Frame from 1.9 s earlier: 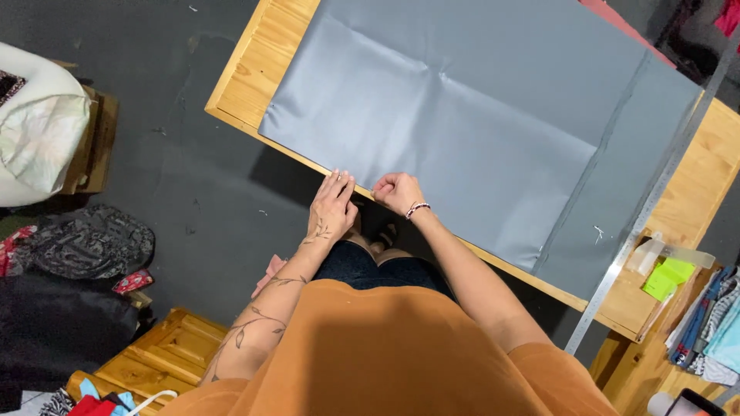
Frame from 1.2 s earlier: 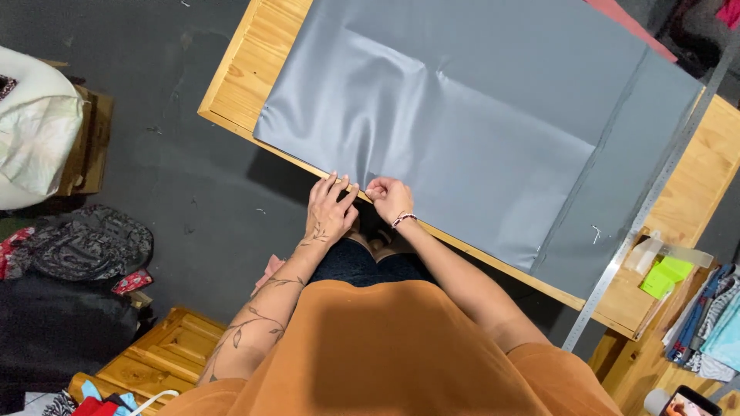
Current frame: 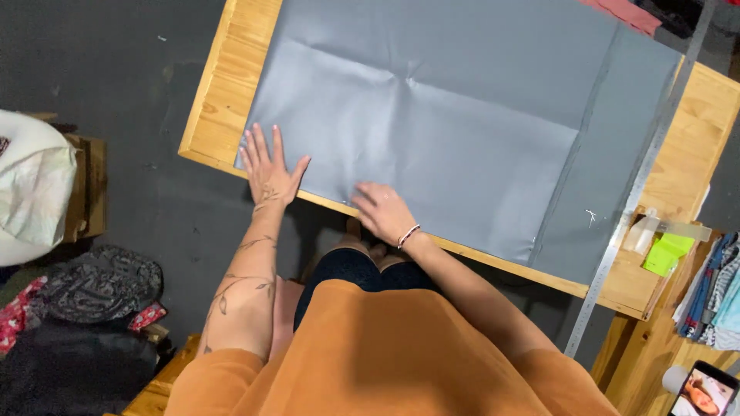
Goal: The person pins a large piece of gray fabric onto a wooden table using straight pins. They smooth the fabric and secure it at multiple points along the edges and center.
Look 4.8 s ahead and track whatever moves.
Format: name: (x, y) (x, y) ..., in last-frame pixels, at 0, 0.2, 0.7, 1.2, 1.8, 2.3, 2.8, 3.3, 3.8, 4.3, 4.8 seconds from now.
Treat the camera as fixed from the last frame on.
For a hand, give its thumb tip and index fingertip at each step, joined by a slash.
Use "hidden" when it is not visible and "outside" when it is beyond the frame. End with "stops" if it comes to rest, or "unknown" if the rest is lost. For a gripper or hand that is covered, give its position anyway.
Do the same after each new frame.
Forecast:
large gray fabric: (445, 116) (442, 111) (441, 104) (433, 103) (430, 107) (434, 108) (434, 103) (433, 103) (436, 114) (434, 118) (432, 119)
left hand: (308, 158)/(275, 127) (312, 165)/(274, 127) (326, 179)/(286, 132) (445, 251)/(457, 222) (468, 280)/(494, 250) (464, 282)/(496, 249) (465, 283)/(497, 251) (464, 284)/(497, 251) (461, 279)/(495, 251) (460, 272)/(479, 245) (464, 260)/(476, 244)
right hand: (355, 212)/(352, 198) (356, 233)/(345, 197) (417, 245)/(419, 214) (523, 244)/(532, 245) (528, 246)/(539, 243) (529, 248)/(533, 250) (529, 254)/(530, 257) (526, 248)/(532, 247) (505, 251)/(505, 247) (489, 254)/(489, 251) (480, 247)/(479, 246)

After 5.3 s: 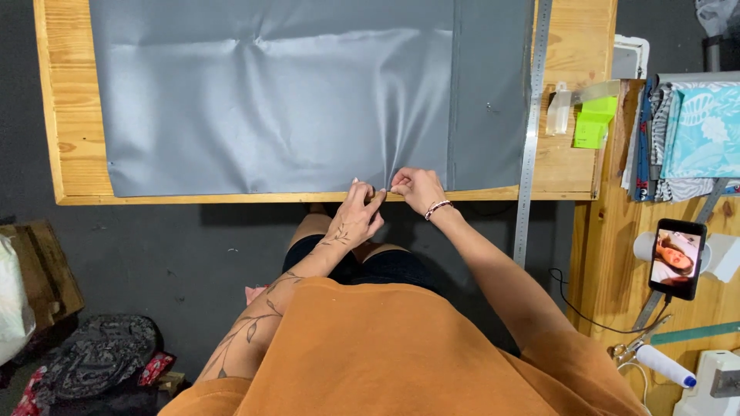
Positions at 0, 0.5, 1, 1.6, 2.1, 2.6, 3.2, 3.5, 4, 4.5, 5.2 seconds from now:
large gray fabric: (310, 79) (310, 69) (316, 50) stops
small bunch of straight pins: (490, 107) (490, 107) (486, 107) (380, 119) (360, 120) (194, 82) (194, 66) (194, 66) (194, 66) (197, 69) (200, 72)
left hand: (378, 211)/(384, 191) (387, 222)/(394, 187) (378, 219)/(393, 185) (371, 201)/(375, 180) (195, 131)/(157, 106) (184, 140)/(122, 110) (184, 144)/(112, 115) (180, 144)/(109, 113) (178, 142)/(107, 111) (159, 106)/(118, 94) (140, 73)/(95, 50)
right hand: (393, 190)/(393, 185) (450, 154)/(455, 147) (482, 113)/(493, 117) (378, 124)/(378, 125) (367, 129)/(370, 129) (214, 91)/(217, 89) (116, 102)/(95, 66) (82, 13)/outside outside (158, 77)/(135, 64) (210, 80)/(206, 72)

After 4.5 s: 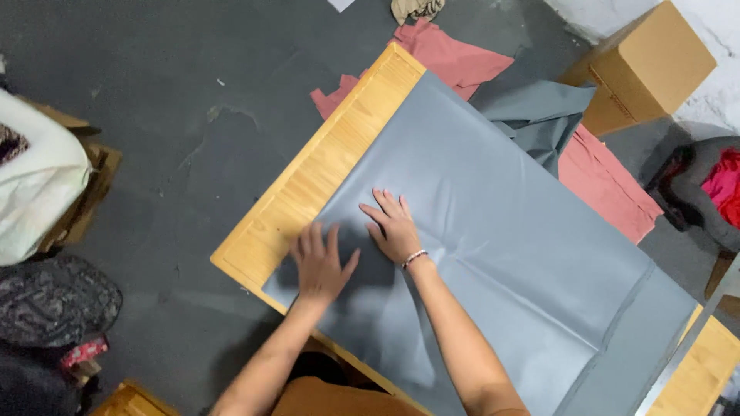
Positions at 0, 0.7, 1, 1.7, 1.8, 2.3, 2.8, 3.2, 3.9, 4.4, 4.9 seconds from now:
large gray fabric: (474, 254) (474, 254) (474, 256) (469, 253) (467, 252) (466, 256) (467, 257) (465, 256) (469, 259) (478, 262) (492, 255)
straight pin: hidden hidden (394, 243) (348, 181) (346, 181) (344, 183) (347, 178) (347, 178) (348, 181) (345, 184) (342, 188)
left hand: (357, 254)/(337, 227) (365, 226)/(352, 195) (349, 197)/(349, 191) (338, 195)/(336, 191) (338, 195)/(336, 191) (339, 197)/(338, 191) (337, 191)/(343, 185) (338, 196)/(344, 185) (334, 194)/(340, 184) (343, 201)/(349, 186) (408, 198)/(407, 182)
right hand: (369, 225)/(361, 207) (405, 258)/(406, 249) (400, 262)/(395, 251) (348, 179)/(352, 177) (347, 180)/(351, 177) (346, 180)/(348, 177) (350, 177)/(351, 172) (352, 175)/(352, 171) (353, 182)/(352, 175) (408, 271)/(418, 264) (406, 271)/(410, 270)

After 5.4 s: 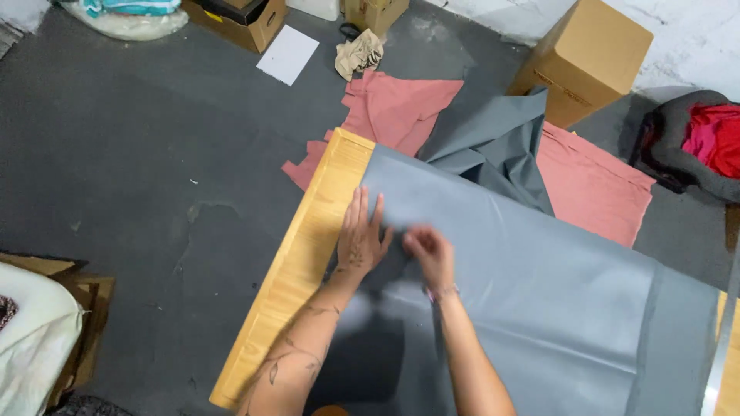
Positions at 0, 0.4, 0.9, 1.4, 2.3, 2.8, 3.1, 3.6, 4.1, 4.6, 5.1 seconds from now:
large gray fabric: (509, 300) (488, 286) (480, 283) (480, 285) (480, 287) (481, 291) (478, 303) (471, 321) stops
straight pin: (407, 236) (374, 167) (370, 172) (369, 170) (368, 172) (370, 168) hidden hidden hidden hidden hidden
left hand: (391, 226)/(382, 196) (362, 187)/(358, 179) (366, 183)/(361, 181) (364, 186)/(365, 179) (365, 187)/(367, 182) (362, 192)/(365, 181) (343, 250)/(339, 245) (332, 283)/(328, 273) (328, 288)/(323, 277) (326, 288)/(323, 279) (329, 284)/(325, 273)
right hand: (405, 239)/(408, 233) (374, 170)/(378, 170) (373, 170)/(377, 171) (372, 167)/(374, 167) (371, 167)/(373, 170) (376, 166)/(371, 166) (362, 222)/(367, 222) (330, 277)/(331, 273) (339, 263)/(341, 265) (336, 263)/(340, 266) (331, 267)/(338, 269)

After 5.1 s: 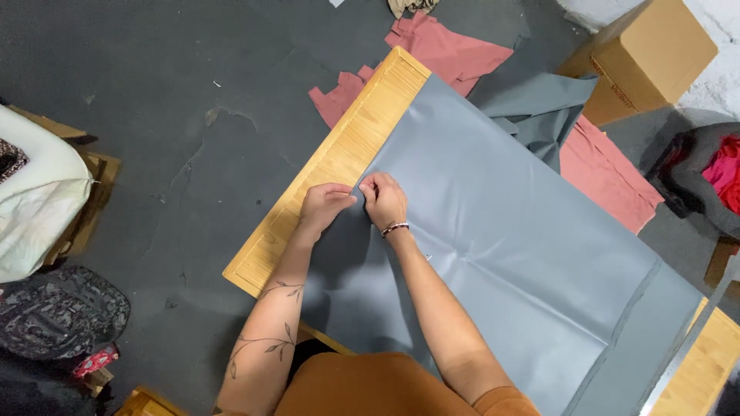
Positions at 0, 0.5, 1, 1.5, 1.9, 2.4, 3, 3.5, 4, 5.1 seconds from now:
large gray fabric: (481, 260) (480, 259) (481, 261) (480, 271) (483, 279) (494, 287) (498, 291) (485, 280) (490, 288) (485, 302)
left hand: (356, 199)/(353, 190) (349, 201)/(353, 190) (347, 205)/(353, 191) (308, 273)/(305, 259) (297, 288)/(291, 271) (296, 287)/(286, 275) (330, 309)/(317, 302) (330, 314)/(322, 312) (329, 317)/(320, 316) (310, 314)/(303, 312)
right hand: (360, 186)/(366, 190) (359, 187)/(365, 190) (362, 195)/(359, 191) (378, 258)/(373, 253) (397, 280)/(392, 276) (426, 267)/(423, 256) (448, 277)/(451, 273) outside outside outside

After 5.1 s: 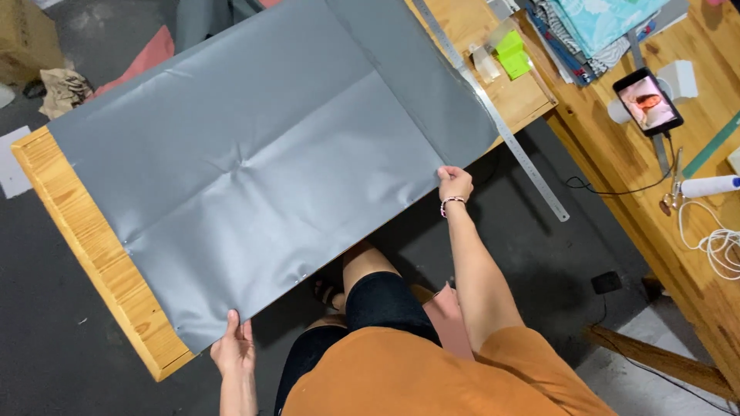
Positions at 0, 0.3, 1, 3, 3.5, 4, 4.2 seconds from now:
large gray fabric: (272, 156) (276, 160) (277, 163) hidden hidden (279, 177) (287, 177)
right hand: (440, 171)/(442, 169) (445, 180)/(444, 179) (447, 183)/(446, 182) (534, 94)/(538, 95) (513, 97)/(516, 101) (454, 84)/(452, 89) (368, 135)/(367, 141)

